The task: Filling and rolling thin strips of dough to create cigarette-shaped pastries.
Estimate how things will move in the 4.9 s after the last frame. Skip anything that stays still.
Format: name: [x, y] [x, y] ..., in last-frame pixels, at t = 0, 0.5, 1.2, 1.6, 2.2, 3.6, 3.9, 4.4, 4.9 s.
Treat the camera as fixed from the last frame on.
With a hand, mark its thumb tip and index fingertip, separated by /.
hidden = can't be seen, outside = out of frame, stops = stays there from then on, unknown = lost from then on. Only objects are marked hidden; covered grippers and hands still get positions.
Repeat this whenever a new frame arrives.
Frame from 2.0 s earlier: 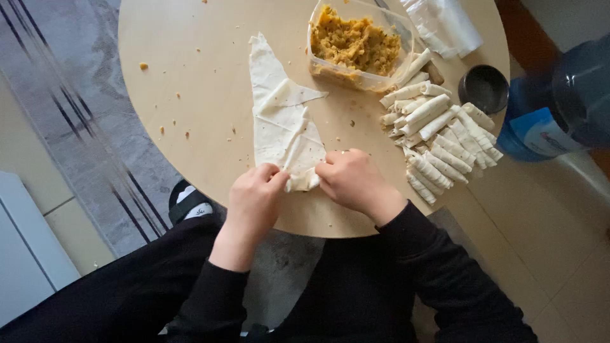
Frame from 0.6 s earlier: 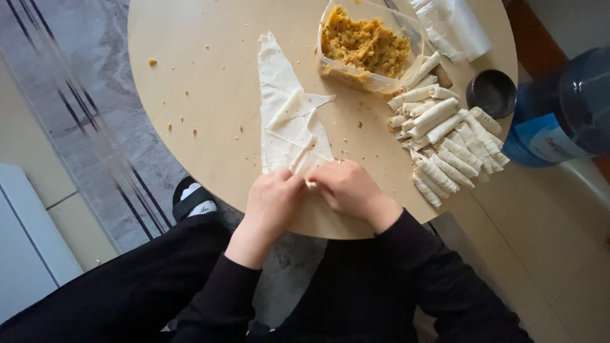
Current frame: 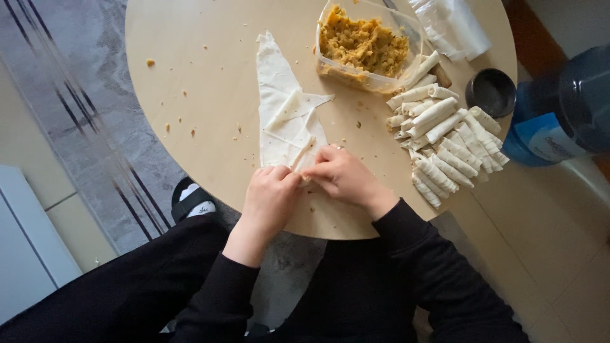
left hand: [299, 188]/[299, 181] [301, 187]/[299, 182] [301, 187]/[298, 184] [296, 190]/[302, 177] [257, 180]/[261, 161] [283, 175]/[283, 171] [292, 175]/[290, 172] [293, 189]/[295, 183] [300, 182]/[300, 177]
right hand: [312, 178]/[305, 175] [332, 176]/[329, 170] [311, 189]/[308, 170] [310, 180]/[305, 176] [300, 182]/[300, 178] [302, 169]/[302, 165] [301, 162]/[301, 158] [314, 189]/[312, 180] [312, 174]/[310, 169]

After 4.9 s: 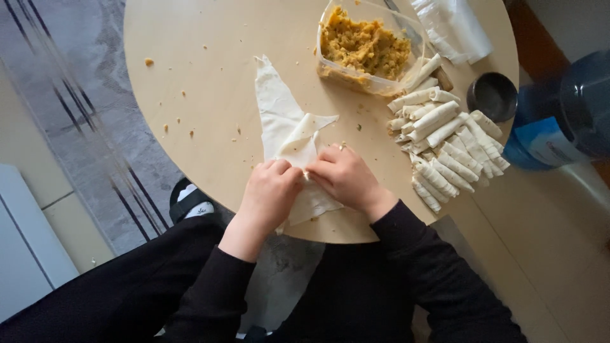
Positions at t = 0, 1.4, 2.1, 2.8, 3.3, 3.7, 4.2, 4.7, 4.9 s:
triangular dough sheet / pastry roll: [289, 133] [285, 122] [284, 107] [287, 108] [287, 98] [434, 87] [497, 96] [489, 62] [390, 56]
left hand: [299, 183]/[299, 178] [295, 168]/[301, 159] [295, 142]/[298, 136] [291, 126]/[289, 123] [263, 131]/[265, 112] [343, 155]/[350, 135] [339, 164]/[344, 140] [323, 156]/[328, 130] [295, 143]/[296, 117]
right hand: [311, 175]/[309, 169] [306, 157]/[303, 152] [308, 135]/[302, 129] [301, 130]/[295, 116] [306, 114]/[309, 106] [437, 96]/[443, 76] [493, 104]/[509, 100] [491, 75]/[507, 64] [398, 75]/[407, 64]

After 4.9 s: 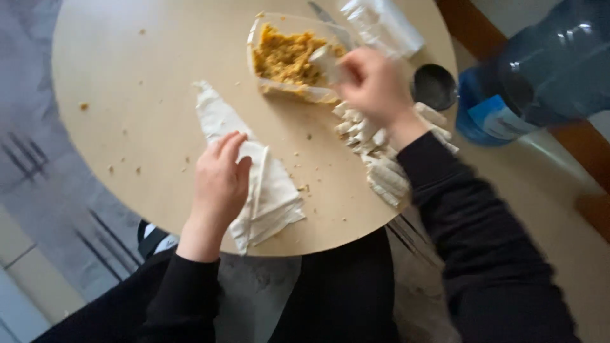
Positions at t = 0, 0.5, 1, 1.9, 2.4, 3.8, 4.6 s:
triangular dough sheet / pastry roll: [326, 63] [251, 201] [252, 184] [242, 153] [380, 129] [387, 141] [387, 141]
portion of orange filling: hidden hidden hidden hidden hidden [312, 70] [244, 187]
left hand: [247, 161]/[243, 136] [253, 207]/[248, 208] [244, 193]/[250, 183] [235, 159]/[241, 150] [252, 183]/[223, 147] [232, 155]/[211, 123] [239, 194]/[233, 179]
right hand: [337, 80]/[343, 68] [259, 207]/[253, 192] [271, 189]/[263, 173] [257, 162]/[245, 145] [406, 125]/[398, 118] [294, 82]/[308, 71] [257, 188]/[245, 175]

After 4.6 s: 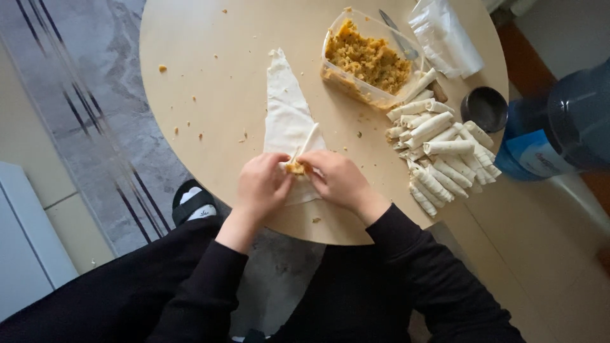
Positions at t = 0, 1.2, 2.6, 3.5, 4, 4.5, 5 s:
left hand: [289, 174]/[286, 159] [286, 175]/[280, 176] [286, 171]/[282, 173] [290, 189]/[287, 191] [291, 193]/[289, 170] [259, 165]/[252, 151] [260, 177]/[268, 171]
right hand: [308, 172]/[299, 157] [317, 172]/[315, 160] [323, 163]/[320, 160] [313, 179]/[314, 176] [314, 172]/[313, 166] [308, 161]/[308, 158] [323, 167]/[320, 162]

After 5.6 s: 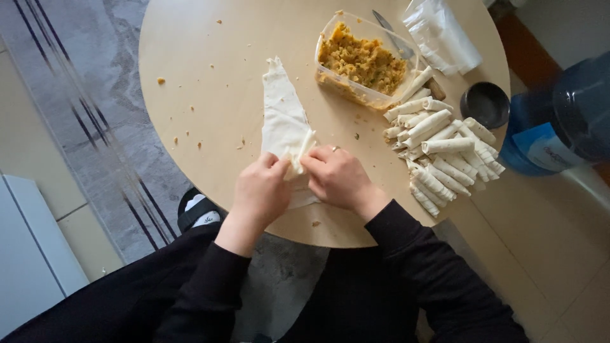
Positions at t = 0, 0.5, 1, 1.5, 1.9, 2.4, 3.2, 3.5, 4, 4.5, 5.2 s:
triangular dough sheet / pastry roll: [286, 131] [288, 129] [288, 122] [287, 120] [287, 121] [291, 136] [290, 139] [290, 129] [291, 129] [288, 120] [285, 114]
left hand: [285, 178]/[289, 162] [288, 173]/[285, 175] [288, 164]/[287, 164] [293, 162]/[290, 162] [290, 168]/[290, 158] [295, 183]/[297, 181] [273, 159]/[272, 157] [296, 174]/[295, 171] [294, 165]/[292, 165] [298, 163]/[291, 163] [291, 154]/[291, 150]
right hand: [311, 175]/[303, 163] [303, 175]/[298, 170] [301, 168]/[303, 163] [299, 167]/[303, 160] [299, 160]/[298, 156] [308, 181]/[307, 177] [307, 172]/[308, 169] [308, 167]/[308, 164] [309, 180]/[310, 151] [305, 162]/[300, 155] [300, 145]/[296, 137]

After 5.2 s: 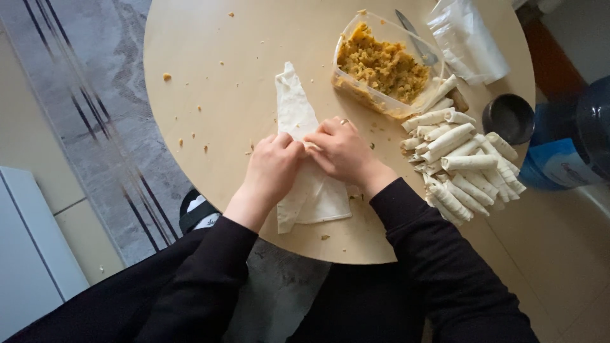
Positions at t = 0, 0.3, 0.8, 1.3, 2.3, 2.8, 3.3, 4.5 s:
triangular dough sheet / pastry roll: [296, 116] [295, 113] [294, 112] [291, 109] [488, 100] [519, 113] [377, 76] [307, 181]
left hand: [300, 158]/[300, 154] [293, 147]/[292, 146] [285, 143]/[284, 140] [281, 136]/[283, 125] [364, 166]/[375, 136] [323, 172]/[327, 141] [261, 168]/[254, 144] [294, 187]/[295, 183]
right hand: [310, 150]/[306, 141] [308, 146]/[309, 143] [304, 142]/[302, 134] [305, 128]/[298, 122] [495, 108]/[510, 102] [526, 118]/[539, 118] [399, 76]/[407, 70] [318, 185]/[316, 176]

